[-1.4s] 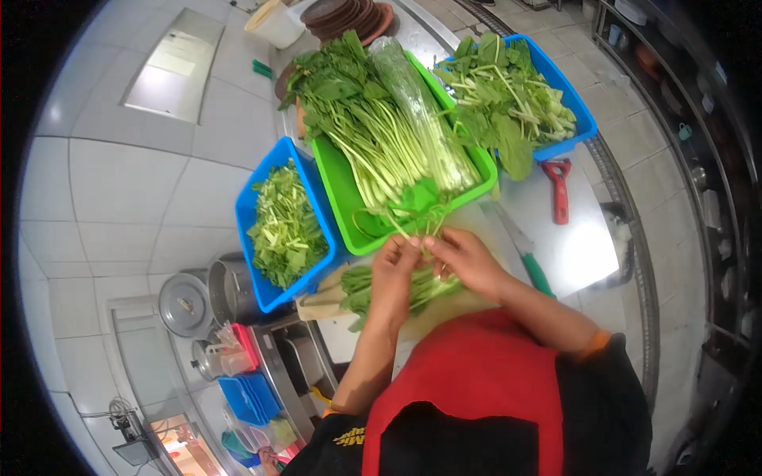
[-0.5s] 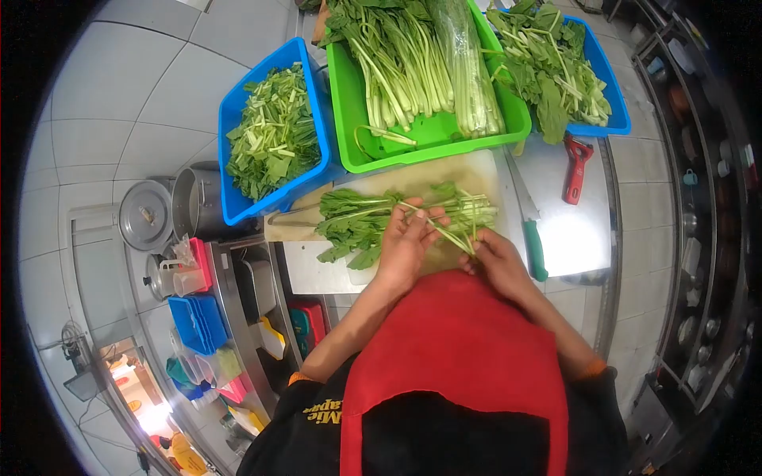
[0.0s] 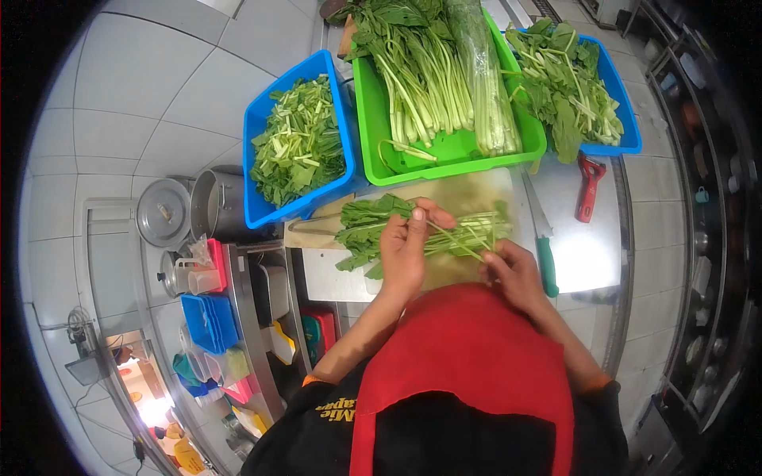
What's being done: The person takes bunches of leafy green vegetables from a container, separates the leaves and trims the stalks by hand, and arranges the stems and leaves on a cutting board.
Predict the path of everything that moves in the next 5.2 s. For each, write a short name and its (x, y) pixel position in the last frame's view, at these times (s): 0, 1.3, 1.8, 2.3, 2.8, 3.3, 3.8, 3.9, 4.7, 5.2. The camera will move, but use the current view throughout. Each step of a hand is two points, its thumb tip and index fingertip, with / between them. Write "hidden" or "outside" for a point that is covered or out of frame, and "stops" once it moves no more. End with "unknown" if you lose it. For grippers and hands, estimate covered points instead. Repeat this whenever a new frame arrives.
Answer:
thin green vegetable stalk: (450, 236) (432, 232) (438, 231) hidden hidden hidden hidden hidden hidden hidden
pile of leafy green stalks: (381, 231) (381, 231) (381, 231) (436, 242) (423, 237) (415, 242) (405, 233) stops
large bunch of leafy greens: hidden hidden hidden hidden hidden hidden (389, 77) (387, 75) (387, 67) (365, 54)
left hand: (420, 207)/(433, 200) (400, 216)/(413, 214) (400, 222)/(406, 218) (446, 236)/(439, 207) (486, 253)/(485, 209) (480, 242)/(486, 206) (417, 120)/(397, 115) (423, 117)/(400, 108) (411, 106)/(398, 87) (378, 85)/(363, 73)
right hand: (485, 252)/(486, 259) (476, 211)/(479, 179) (479, 236)/(471, 229) (493, 212)/(485, 205) (502, 216)/(493, 209) (487, 230)/(490, 217) (482, 222)/(485, 205) (483, 223)/(487, 208) (486, 234)/(493, 229) (486, 230)/(487, 228)

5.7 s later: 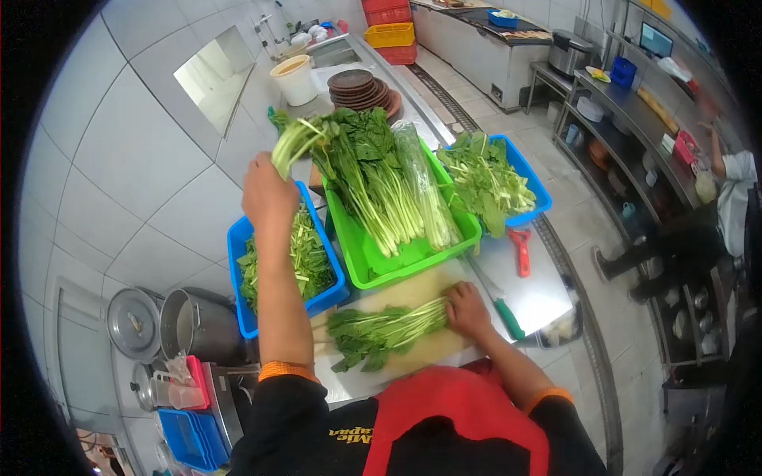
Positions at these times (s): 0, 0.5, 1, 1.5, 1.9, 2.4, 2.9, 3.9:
large bunch of leafy greens: (302, 136) (316, 102) (401, 270) (401, 270) (398, 266) (398, 276) (429, 245) (391, 258)
left hand: (282, 173)/(271, 157) (289, 172)/(274, 147) (425, 325)/(442, 328) (433, 333)/(434, 325) (421, 329)/(430, 320) (415, 324)/(416, 315) (429, 330)/(433, 313) (412, 284)/(407, 252)
right hand: (449, 301)/(447, 290) (449, 300)/(450, 290) (439, 298)/(439, 292) (430, 269)/(430, 255) (514, 189)/(513, 188) (476, 227)/(485, 205) (423, 289)/(421, 276) (442, 308)/(447, 286)

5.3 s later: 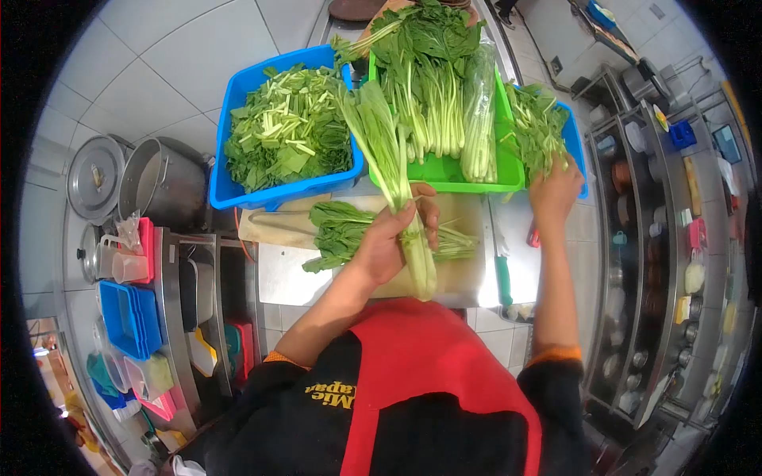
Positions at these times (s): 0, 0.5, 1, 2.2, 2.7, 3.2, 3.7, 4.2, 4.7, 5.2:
large bunch of leafy greens: (393, 178) (412, 163) (378, 177) (386, 184) (378, 154) (497, 212) (552, 227) (503, 277) (518, 292) (520, 287)
left hand: (410, 197)/(431, 189) (434, 200)/(449, 191) (419, 193)/(425, 185) (421, 198)/(415, 175) (418, 195)/(416, 179) (444, 280)/(449, 291) (478, 277)/(475, 261) (461, 288)/(471, 283) (466, 284)/(453, 279) (463, 269)/(464, 268)
right hand: (546, 170)/(552, 158) (454, 243)/(458, 231) (446, 255)/(446, 245) (526, 168)/(527, 163) (543, 184)/(558, 174) (546, 200)/(520, 175) (605, 238)/(615, 205) (648, 273)/(660, 227) (597, 260)/(584, 248) (592, 248)/(596, 224)

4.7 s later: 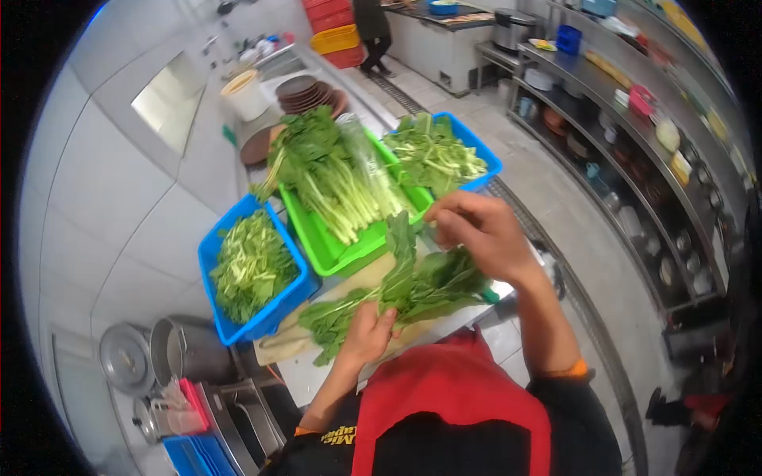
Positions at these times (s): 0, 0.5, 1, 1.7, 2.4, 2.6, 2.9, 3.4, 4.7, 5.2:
large bunch of leafy greens: (423, 283) (410, 278) (349, 245) (356, 250) (380, 244) (377, 250) (371, 267) (380, 302) (292, 274) (358, 339)
left hand: (392, 303)/(394, 307) (373, 293)/(394, 294) (383, 280)/(383, 275) (379, 299)/(387, 287) (375, 306)/(381, 304) (375, 310)/(377, 302) (367, 321)/(369, 313) (375, 341)/(369, 321) (316, 273)/(307, 239) (317, 338)/(319, 332)
right hand: (437, 216)/(428, 216) (404, 214)/(404, 196) (377, 274)/(388, 243) (378, 239)/(374, 211) (427, 172)/(405, 169) (407, 184)/(397, 171) (413, 193)/(410, 187) (403, 202)/(396, 212) (373, 287)/(370, 288) (426, 312)/(424, 307)

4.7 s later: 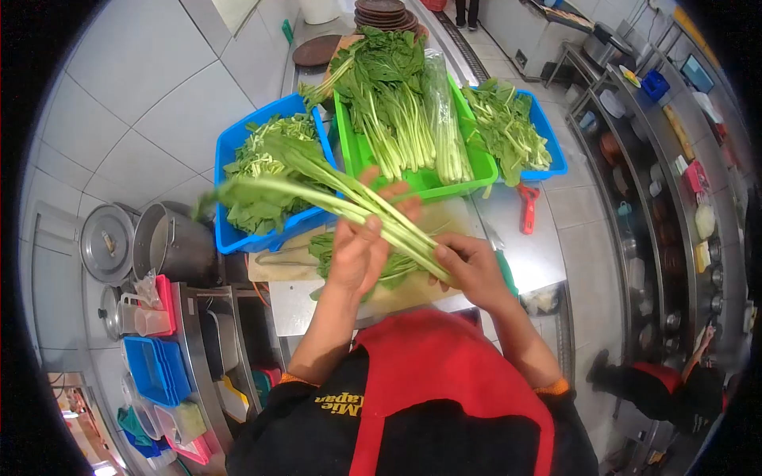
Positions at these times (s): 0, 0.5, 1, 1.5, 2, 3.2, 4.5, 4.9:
large bunch of leafy greens: (345, 202) (377, 285) (366, 257) (387, 234) (385, 235) (410, 232) stops
small bunch of leafy greens: hidden hidden hidden hidden hidden (376, 132) (430, 201) (434, 213)
left hand: (382, 212)/(375, 166) (329, 274)/(333, 268) (283, 266)/(291, 252) (345, 254)/(333, 239) (443, 234)/(444, 214) (396, 170)/(365, 154) (450, 251)/(454, 245) (448, 258)/(451, 248)
right hand: (434, 248)/(422, 245) (453, 284)/(451, 277) (453, 254)/(452, 240) (462, 227)/(458, 218) (466, 225)/(462, 215) (451, 226)/(454, 225) (459, 250)/(461, 237) (475, 246)/(473, 237)

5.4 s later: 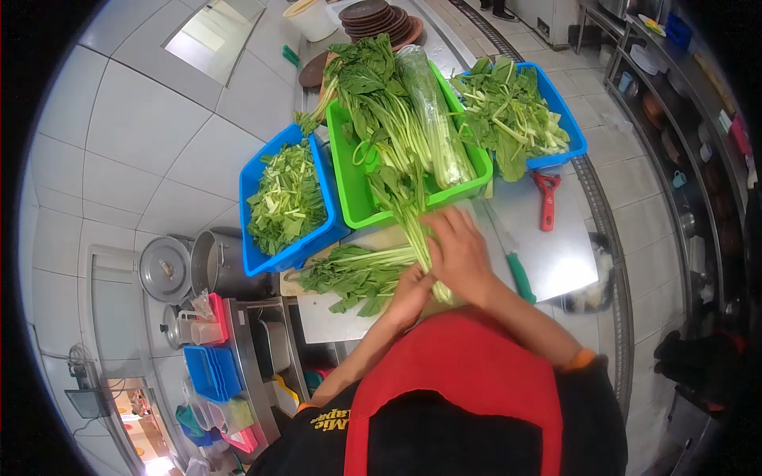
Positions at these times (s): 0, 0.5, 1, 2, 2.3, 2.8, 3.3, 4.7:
small bunch of leafy greens: (411, 220) (409, 220) (394, 213) (407, 192) (382, 224) (412, 233) (392, 250) (372, 250)
left hand: (437, 264)/(444, 261) (427, 280)/(427, 278) (400, 271)/(404, 270) (423, 299)/(425, 292) (409, 274)/(408, 253) (410, 262)/(414, 254) (375, 245)/(393, 228) (366, 230)/(385, 225)
right hand: (432, 232)/(429, 217) (449, 154)/(446, 147) (491, 117)/(487, 111) (395, 249)/(385, 236) (407, 243)/(415, 207) (432, 226)/(447, 192) (418, 264)/(429, 228) (560, 189)/(542, 190)

